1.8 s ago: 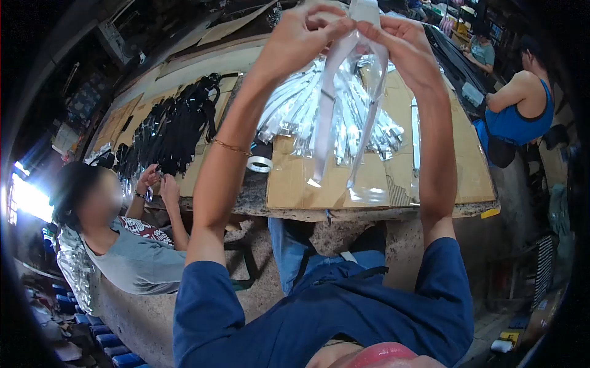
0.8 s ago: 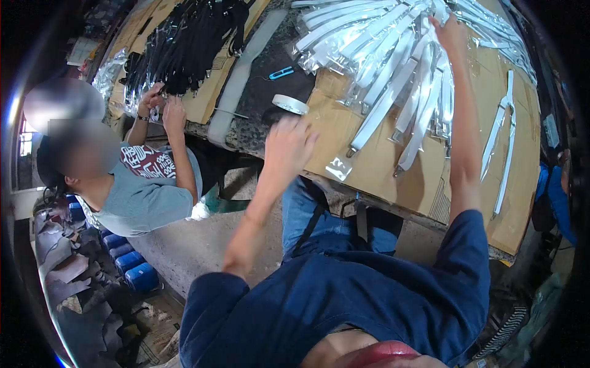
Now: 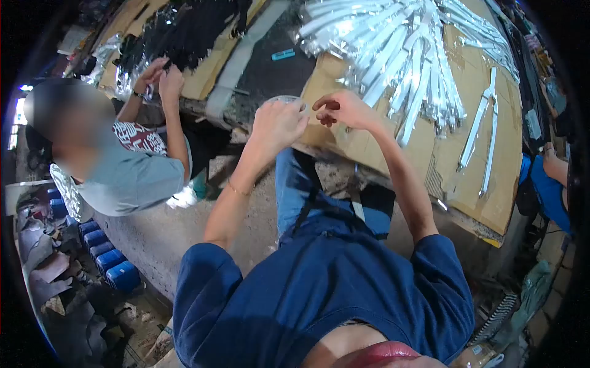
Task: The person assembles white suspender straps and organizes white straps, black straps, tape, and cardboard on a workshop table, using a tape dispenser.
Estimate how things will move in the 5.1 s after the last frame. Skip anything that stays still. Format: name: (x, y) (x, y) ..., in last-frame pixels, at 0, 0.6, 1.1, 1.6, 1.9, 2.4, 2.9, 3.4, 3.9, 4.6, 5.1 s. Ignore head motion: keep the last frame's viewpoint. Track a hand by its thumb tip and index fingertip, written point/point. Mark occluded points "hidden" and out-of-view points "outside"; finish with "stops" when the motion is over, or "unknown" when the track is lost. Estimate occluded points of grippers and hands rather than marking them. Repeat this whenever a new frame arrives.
white suspenders in clear plastic sleeves: (404, 69) (404, 69) (404, 69) (404, 69) (404, 69) (404, 69) (404, 69) (404, 69) (404, 69) (404, 69) (392, 68)
roll of tape: (287, 103) (338, 206) (343, 196) (343, 194) (344, 192) (342, 190) (328, 195) hidden hidden (297, 80) (297, 80)
left hand: (308, 117)/(301, 114) (346, 206)/(348, 203) (349, 189)/(349, 192) (351, 186)/(351, 189) (351, 185)/(351, 187) (348, 183)/(350, 186) (334, 187)/(338, 189) (323, 158)/(322, 149) (326, 88)/(305, 79) (354, 77)/(344, 66) (428, 37)/(414, 28)
right hand: (319, 119)/(316, 116) (356, 200)/(356, 197) (356, 188)/(356, 184) (359, 187)/(358, 184) (360, 186)/(357, 182) (354, 183)/(354, 179) (344, 187)/(353, 156) (338, 154)/(356, 126) (335, 90)/(359, 81) (429, 132)/(442, 122) (449, 134)/(458, 125)

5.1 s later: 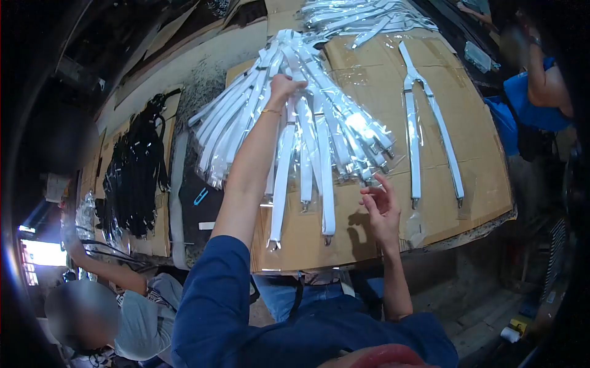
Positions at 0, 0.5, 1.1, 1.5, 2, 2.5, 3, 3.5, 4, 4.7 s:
white suspenders in clear plastic sleeves: (300, 138) (283, 147) (235, 295) (241, 312) (199, 292) (206, 297) (210, 303) (209, 294) (215, 293) (218, 305)
left hand: (306, 83)/(290, 83) (231, 88)/(230, 73) outside outside outside (107, 364)/(102, 356) outside/(103, 357) outside/(108, 364) outside unknown
right hand: (366, 197)/(375, 175) (273, 122)/outside unknown

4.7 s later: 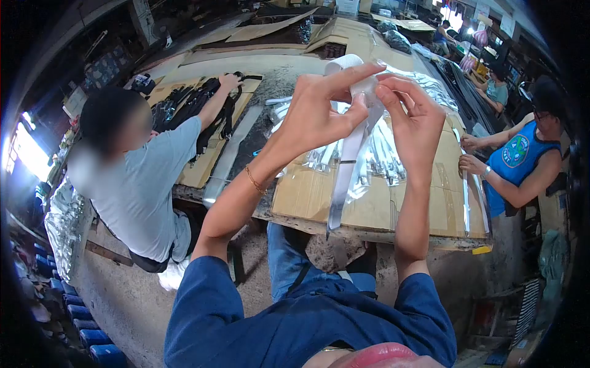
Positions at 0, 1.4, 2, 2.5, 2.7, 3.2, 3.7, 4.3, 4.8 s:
white suspenders in clear plastic sleeves: (355, 138) (350, 138) (346, 135) (346, 120) (344, 119) (349, 120) (355, 119) (355, 121) (365, 111)
left hand: (359, 98)/(379, 64) (357, 102)/(351, 80) (351, 91)/(347, 37) (349, 88)/(341, 61) (354, 89)/(349, 86) (357, 82)/(353, 86) (359, 92)/(361, 96) (363, 105)/(361, 96) (340, 163)/(342, 166)
right hand: (380, 88)/(379, 82) (373, 81)/(375, 75) (374, 81)/(373, 75) (364, 78)/(362, 75) (361, 76)/(361, 75) (362, 79)/(359, 80) (377, 76)/(366, 73) (370, 84)/(365, 75) (385, 63)/(381, 56)

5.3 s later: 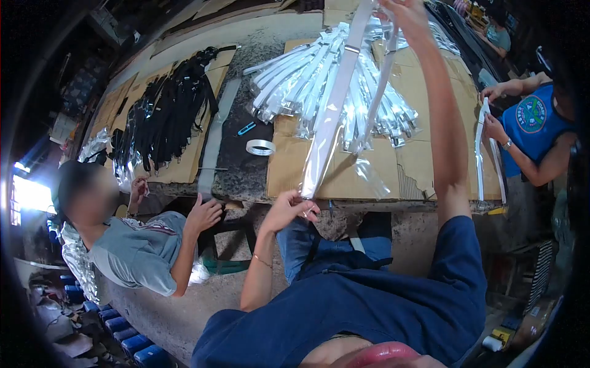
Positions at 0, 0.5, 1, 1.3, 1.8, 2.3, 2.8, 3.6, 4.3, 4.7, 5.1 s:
white suspenders in clear plastic sleeves: (355, 78) (325, 144) stops
roll of tape: (260, 147) (260, 147) (266, 146) (271, 200) (307, 242) (303, 243) (320, 236) (320, 229) (323, 228) stops
left hand: (312, 202)/(315, 201) (278, 167)/(275, 163) (272, 150)/(269, 143) (283, 213)/(285, 205) (320, 240)/(320, 239) (316, 239)/(318, 239) (330, 233)/(334, 231) (329, 225)/(333, 222) (331, 223)/(336, 220) stops
right hand: outside (306, 75)/(311, 73) (282, 153)/(283, 151) (297, 200)/(298, 198) (337, 230)/(339, 227) (316, 210)/(316, 215) (335, 228)/(334, 227) (332, 219)/(333, 217) (335, 216)/(332, 213) stops

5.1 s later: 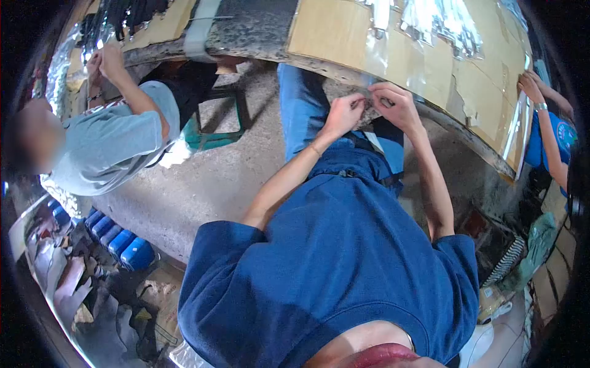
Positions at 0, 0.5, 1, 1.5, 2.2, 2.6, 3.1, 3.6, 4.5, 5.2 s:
roll of tape: (356, 105) (352, 108) (350, 104) (344, 102) (346, 101) (341, 111) (342, 104) stops
left hand: (363, 102)/(365, 101) (362, 104)/(366, 105) (359, 101)/(361, 99) (351, 95)/(355, 94) (353, 96)/(357, 95) (350, 104)/(354, 104) (351, 98)/(354, 97) stops
right hand: (377, 97)/(375, 93) (375, 98)/(374, 94) (371, 94)/(371, 90) (362, 91)/(364, 89) (364, 93)/(366, 90) (362, 98)/(364, 96) (364, 95)/(364, 90) stops

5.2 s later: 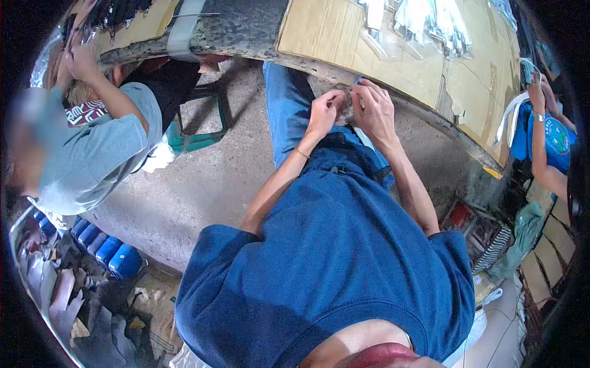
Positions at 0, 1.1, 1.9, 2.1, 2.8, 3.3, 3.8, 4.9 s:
white suspenders in clear plastic sleeves: (375, 15) (375, 15) (375, 15) (375, 15) (375, 15) (375, 15) (375, 15) outside
roll of tape: (334, 103) (313, 95) (261, 5) outside outside stops
left hand: (341, 96)/(344, 97) (311, 81)/(316, 66) (313, 10)/(293, 5) (310, 7)/outside outside (386, 12)/(381, 14) (355, 55)/(355, 32) (347, 103)/(362, 96)
right hand: (356, 93)/(357, 88) (318, 73)/(340, 43) (322, 12)/(355, 2) (325, 8)/outside (395, 16)/(392, 8) (403, 29)/(405, 20) (428, 49)/(422, 43) (436, 61)/(459, 54)

